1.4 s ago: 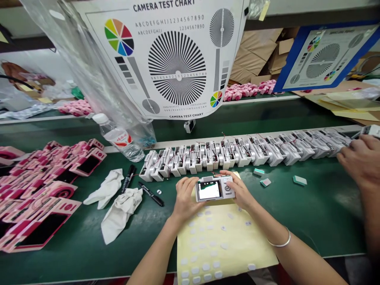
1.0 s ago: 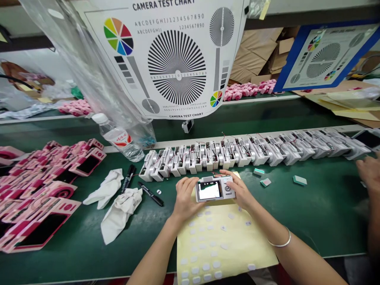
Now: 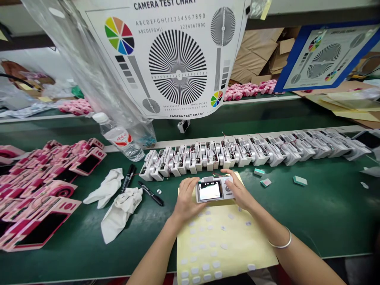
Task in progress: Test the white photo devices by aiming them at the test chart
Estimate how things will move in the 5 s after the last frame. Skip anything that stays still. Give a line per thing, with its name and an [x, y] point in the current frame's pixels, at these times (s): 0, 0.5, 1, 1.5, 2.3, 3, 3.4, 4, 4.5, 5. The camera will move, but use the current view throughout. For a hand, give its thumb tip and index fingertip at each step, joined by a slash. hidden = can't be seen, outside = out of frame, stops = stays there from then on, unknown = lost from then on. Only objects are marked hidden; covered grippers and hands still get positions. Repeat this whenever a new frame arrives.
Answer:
white digital camera with flip screen: [215, 189] [209, 199] [204, 206] [219, 214] outside outside outside outside outside outside
left hand: [207, 199]/[201, 179] [202, 210]/[204, 189] [194, 209]/[201, 196] [190, 264]/[178, 182] [185, 264]/[195, 263] [187, 276]/[192, 284] outside outside outside outside
right hand: [223, 180]/[220, 173] [215, 185]/[214, 186] [212, 193]/[211, 192] [260, 205]/[237, 198] outside outside outside outside/[252, 266] unknown

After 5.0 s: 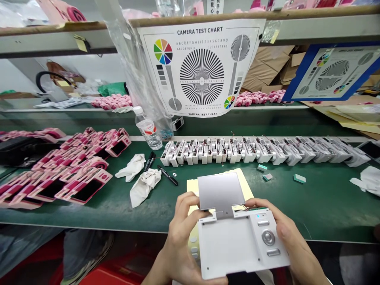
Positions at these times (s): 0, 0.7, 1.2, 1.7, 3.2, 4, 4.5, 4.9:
white digital camera with flip screen: [240, 237] [237, 238] [238, 235] [240, 230] [246, 221] [251, 186] [202, 208] [211, 198]
left hand: [227, 281]/[214, 219] [225, 273]/[213, 219] [225, 269]/[213, 216] [229, 272]/[215, 213] outside/[220, 222] [198, 215]/[196, 207] [147, 192]/[179, 172] [194, 266]/[201, 202]
right hand: [276, 222]/[245, 205] [274, 227]/[246, 209] [276, 228]/[246, 208] [276, 217]/[247, 204] [245, 191]/[234, 186] [226, 171]/[211, 175] [215, 182]/[211, 186] [222, 178]/[218, 180]

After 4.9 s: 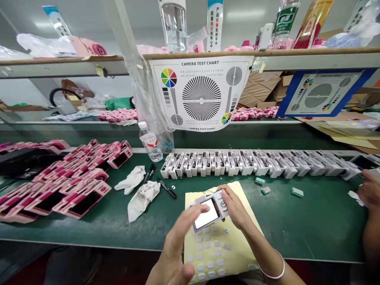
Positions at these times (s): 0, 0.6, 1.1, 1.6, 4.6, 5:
white digital camera with flip screen: [210, 211] [210, 213] [202, 234] [239, 206] hidden hidden
left hand: [191, 278]/[199, 214] [196, 225]/[189, 200] [179, 249]/[207, 185] unknown
right hand: [220, 190]/[216, 193] [231, 196]/[222, 193] [232, 221]/[219, 211] [285, 187]/[271, 175] unknown

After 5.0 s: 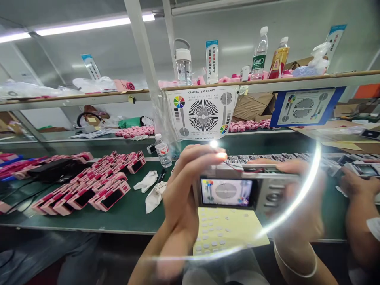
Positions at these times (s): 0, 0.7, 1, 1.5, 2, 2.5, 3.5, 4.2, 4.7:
white digital camera with flip screen: [243, 190] [216, 179] stops

